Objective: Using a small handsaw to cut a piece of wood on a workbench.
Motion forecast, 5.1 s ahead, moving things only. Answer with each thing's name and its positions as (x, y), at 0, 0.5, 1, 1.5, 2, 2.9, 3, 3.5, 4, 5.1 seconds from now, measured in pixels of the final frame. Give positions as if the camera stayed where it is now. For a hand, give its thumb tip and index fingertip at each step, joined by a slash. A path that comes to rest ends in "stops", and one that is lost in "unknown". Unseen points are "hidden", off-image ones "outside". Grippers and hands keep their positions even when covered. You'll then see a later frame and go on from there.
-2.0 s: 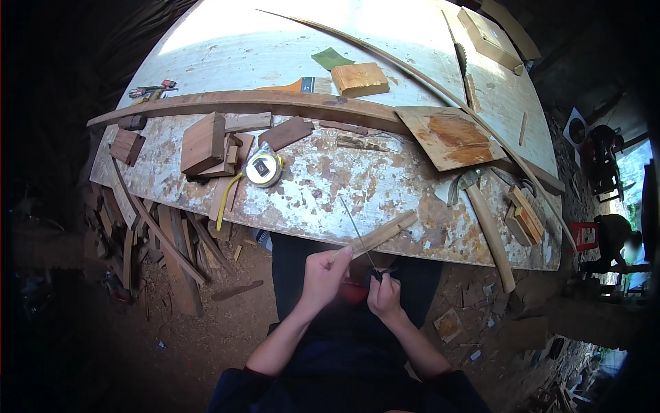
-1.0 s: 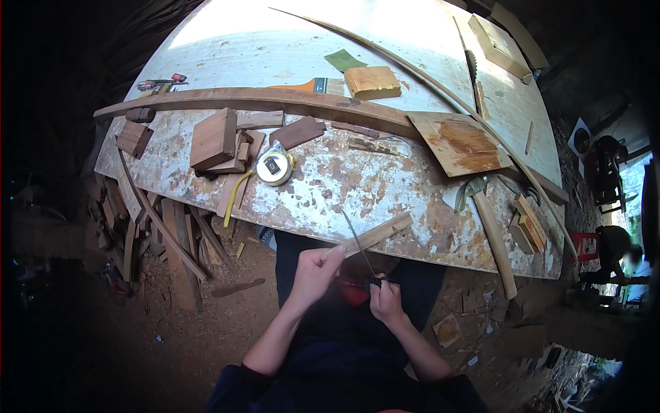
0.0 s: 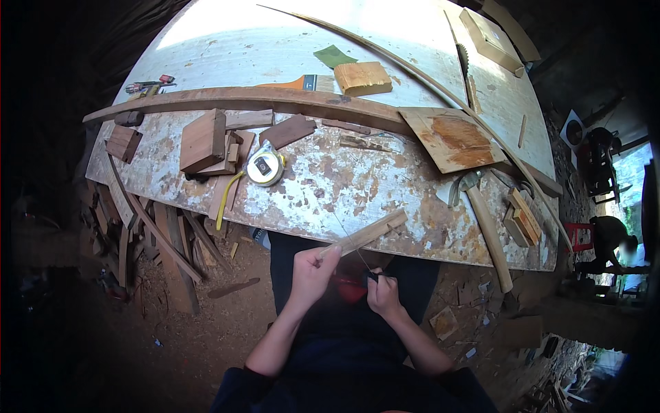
small black-handled handsaw: (358, 252) (346, 231) (357, 249) (339, 230) (355, 252) (358, 255) (356, 254) (350, 238) (352, 246) (340, 246)
short pale wooden strip: (363, 236) (362, 236) (361, 236) (359, 235) (362, 234) (364, 239) (363, 239) (361, 236) (362, 235) (346, 234)
left hand: (337, 250)/(338, 270) (339, 251)/(340, 260) (338, 251)/(340, 257) (336, 249)/(333, 266) (335, 249)/(333, 266) (338, 254)/(338, 267) (339, 254)/(340, 265) (338, 251)/(337, 265) (337, 252)/(337, 264) (324, 252)/(324, 259)

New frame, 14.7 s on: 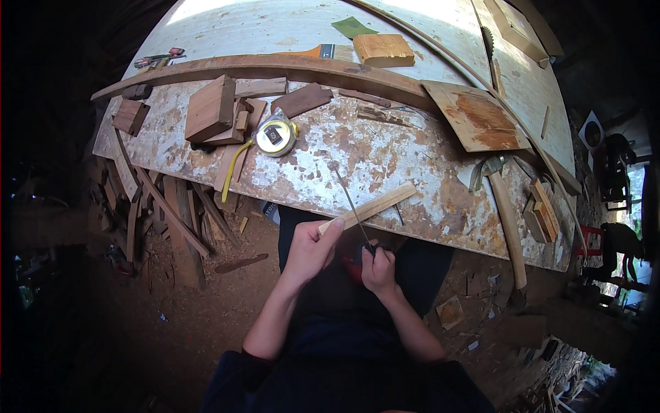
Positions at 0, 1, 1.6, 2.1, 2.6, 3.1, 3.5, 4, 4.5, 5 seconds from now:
small black-handled handsaw: (357, 217) (349, 215) (356, 199) (352, 193) (348, 198) (359, 212) (358, 210) (362, 209) (362, 205) (368, 228)
left hand: (338, 220)/(331, 249) (336, 219)/(329, 248) (336, 211)/(329, 239) (337, 204)/(326, 233) (337, 212)/(328, 240) (338, 216)/(332, 245) (338, 216)/(334, 245) stops

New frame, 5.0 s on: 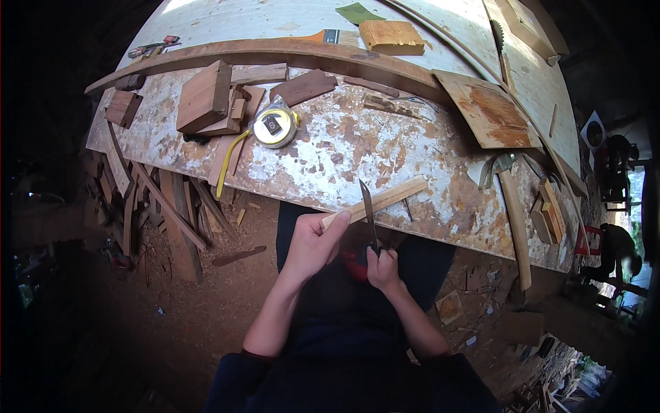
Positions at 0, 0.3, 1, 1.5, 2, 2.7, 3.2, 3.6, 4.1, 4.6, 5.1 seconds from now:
small black-handled handsaw: (370, 221) (370, 225) (370, 204) (373, 222) (366, 202) (371, 219) (367, 213) (368, 222) (372, 218) (365, 205) (373, 224)

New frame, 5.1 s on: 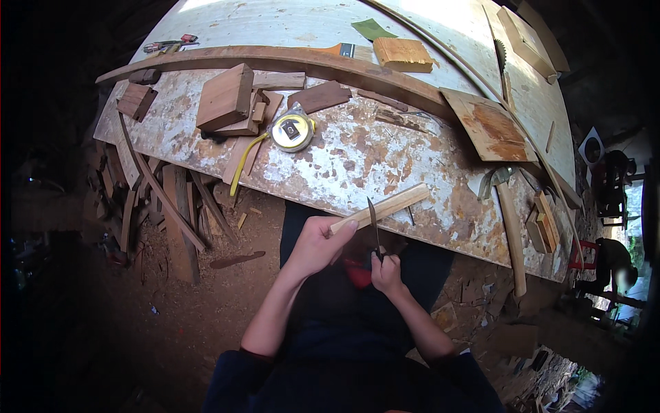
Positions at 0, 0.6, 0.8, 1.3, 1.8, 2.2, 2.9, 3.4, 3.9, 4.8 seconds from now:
small black-handled handsaw: (375, 231) (375, 229) (375, 216) (371, 212) (372, 232) (374, 210) (369, 219) (367, 211) (366, 208) (354, 205)
short pale wooden strip: (381, 210) (380, 211) (382, 211) (380, 212) (384, 221) (386, 214) (382, 216) (377, 200) (374, 194) (364, 193)
left hand: (352, 220)/(348, 242) (354, 221)/(347, 246) (354, 222)/(351, 245) (354, 225)/(353, 243) (359, 239)/(355, 255) (347, 223)/(343, 252) (347, 242)/(338, 237) (347, 228)/(340, 221) (343, 218)/(347, 241) (338, 215)/(339, 233)

